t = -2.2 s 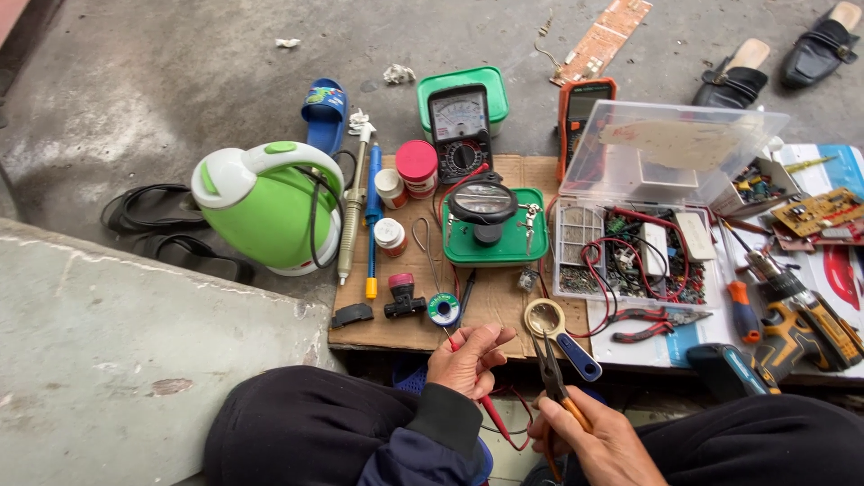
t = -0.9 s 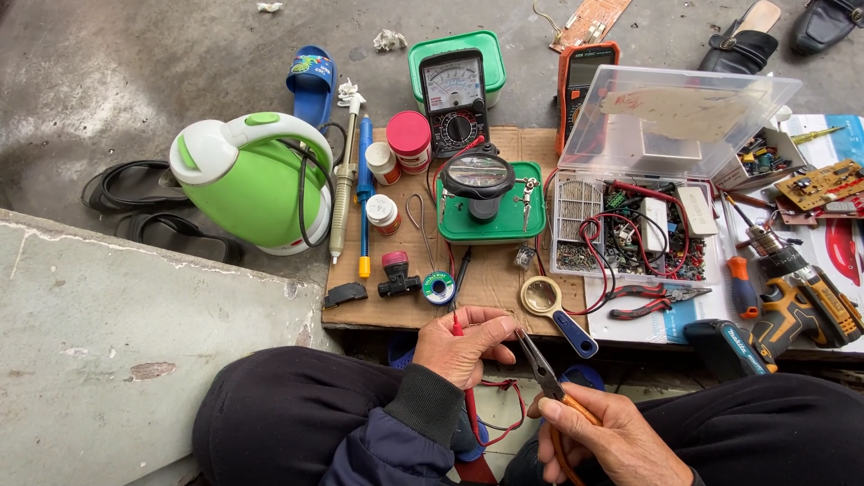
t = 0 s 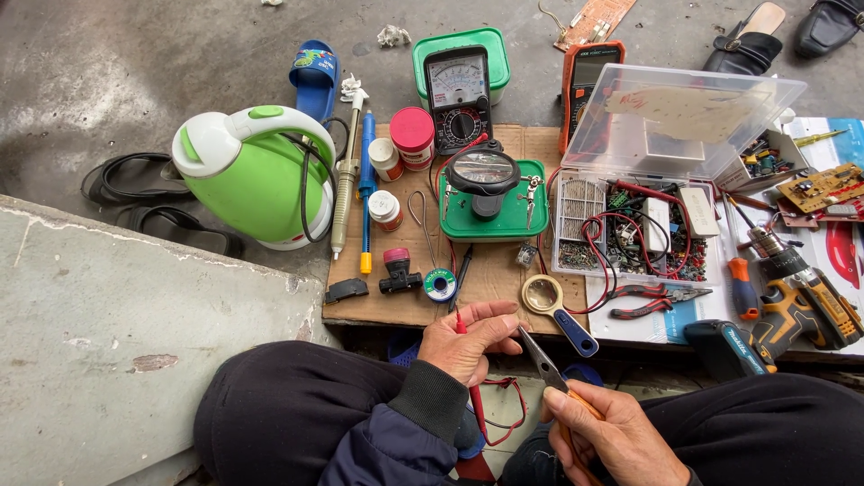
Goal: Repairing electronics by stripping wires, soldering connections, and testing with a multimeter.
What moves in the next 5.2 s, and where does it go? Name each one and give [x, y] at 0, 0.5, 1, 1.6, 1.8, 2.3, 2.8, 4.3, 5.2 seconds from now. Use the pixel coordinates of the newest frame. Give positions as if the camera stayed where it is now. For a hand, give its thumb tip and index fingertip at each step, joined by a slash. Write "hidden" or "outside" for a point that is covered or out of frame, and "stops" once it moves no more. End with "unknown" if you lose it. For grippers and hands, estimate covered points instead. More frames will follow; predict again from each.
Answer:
left hand: [514, 321]/[514, 308] [515, 315]/[516, 325] [514, 314]/[512, 327] [515, 314]/[513, 325] [514, 313]/[513, 323] [514, 314]/[515, 323] [515, 317]/[515, 325] [512, 314]/[510, 328] [512, 314]/[508, 330]
right hand: [545, 393]/[560, 430] [554, 395]/[552, 429] [552, 401]/[542, 423] [549, 402]/[544, 420] [550, 402]/[546, 423] [547, 400]/[551, 429] [546, 401]/[551, 431] [546, 402]/[531, 420] [542, 399]/[525, 418]

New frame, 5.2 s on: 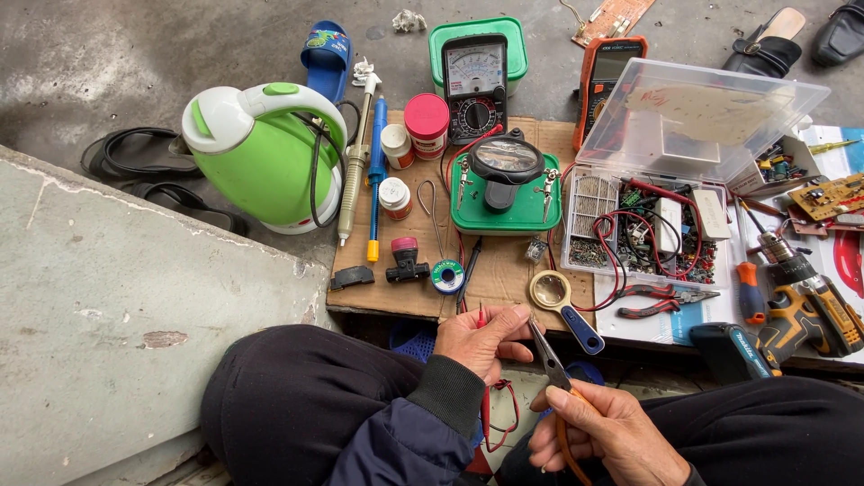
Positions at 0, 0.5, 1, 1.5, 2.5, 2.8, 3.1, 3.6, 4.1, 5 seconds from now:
orange-handled needle-nose pliers: [558, 375] [557, 375] [559, 377] [562, 376] [544, 352] [556, 350] [558, 350] [555, 352] [535, 346] [536, 344]
tiny electronic component: [531, 317] [530, 318] [530, 321] [529, 320] [518, 298] [522, 307] [522, 307] [522, 305] [510, 300] hidden
left hand: [526, 307]/[521, 322] [525, 306]/[521, 322] [525, 310]/[527, 324] [523, 309]/[519, 322] [510, 298]/[504, 309] [513, 303]/[510, 310] [513, 305]/[512, 308] [517, 309]/[516, 314] [507, 304]/[506, 310] [509, 311]/[510, 307]
right hand: [552, 393]/[533, 412] [551, 392]/[538, 414] [554, 393]/[550, 422] [554, 395]/[535, 411] [535, 367]/[537, 336] [547, 367]/[549, 338] [551, 369]/[552, 339] [544, 370]/[544, 339] [524, 360]/[530, 324] [524, 357]/[524, 366]

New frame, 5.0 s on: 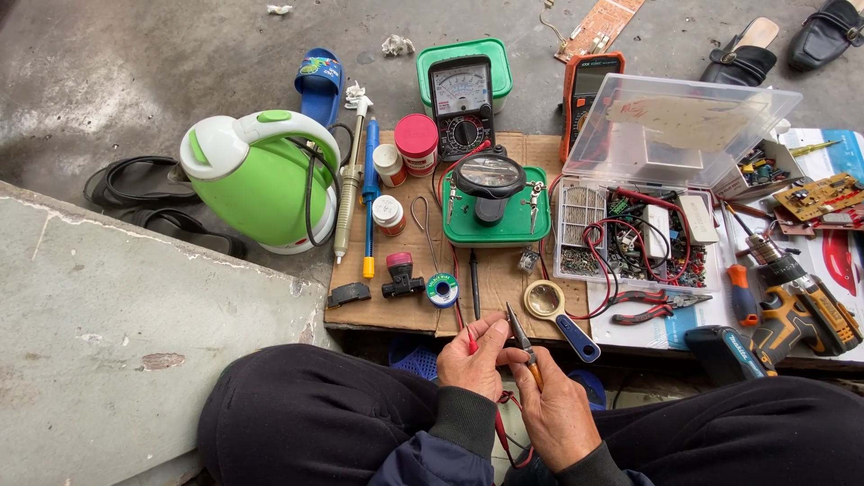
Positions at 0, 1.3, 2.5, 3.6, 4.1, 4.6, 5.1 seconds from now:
orange-handled needle-nose pliers: [528, 352] [498, 301] [468, 283] stops
red multimeter test probe: [483, 370] [453, 349] [470, 340] stops
gold magnifying glass with blue handle: [555, 313] [555, 313] [554, 310] [510, 339] stops
left hand: [502, 321]/[504, 317] [461, 302]/[457, 307] [501, 306]/[488, 288] [498, 308]/[484, 295] [502, 304]/[486, 294] [494, 306]/[485, 295] [494, 306]/[484, 294]
right hand: [518, 366]/[520, 376] [493, 323]/[503, 318] [559, 314]/[538, 320] [517, 339]/[492, 334] [517, 339]/[493, 329] stops

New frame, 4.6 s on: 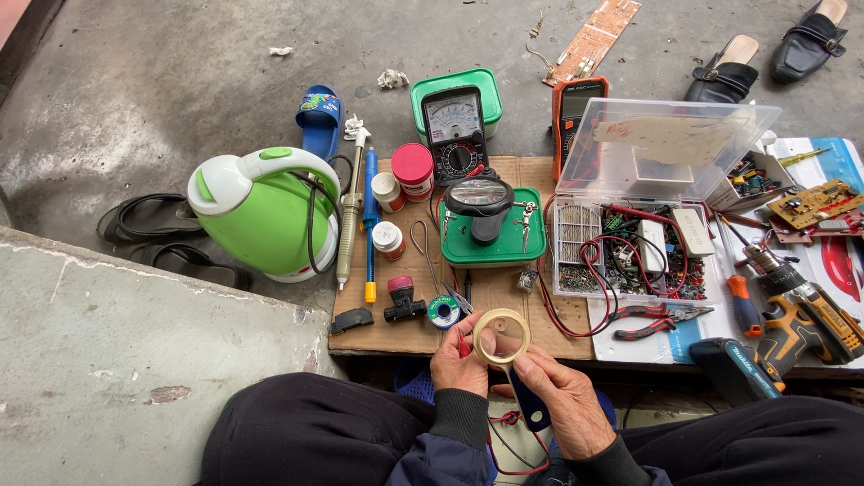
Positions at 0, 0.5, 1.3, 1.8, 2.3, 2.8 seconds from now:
red multimeter test probe: [468, 364] [469, 365] [468, 363] [468, 363] [464, 362] [473, 338]
gold magnifying glass with blue handle: [512, 360] [511, 360] [510, 359] [509, 360] [542, 337] [549, 329]
right hand: [516, 362]/[492, 349] [516, 359]/[492, 347] [516, 361]/[492, 351] [515, 363]/[492, 363] [543, 329]/[539, 346] [494, 356]/[479, 346]

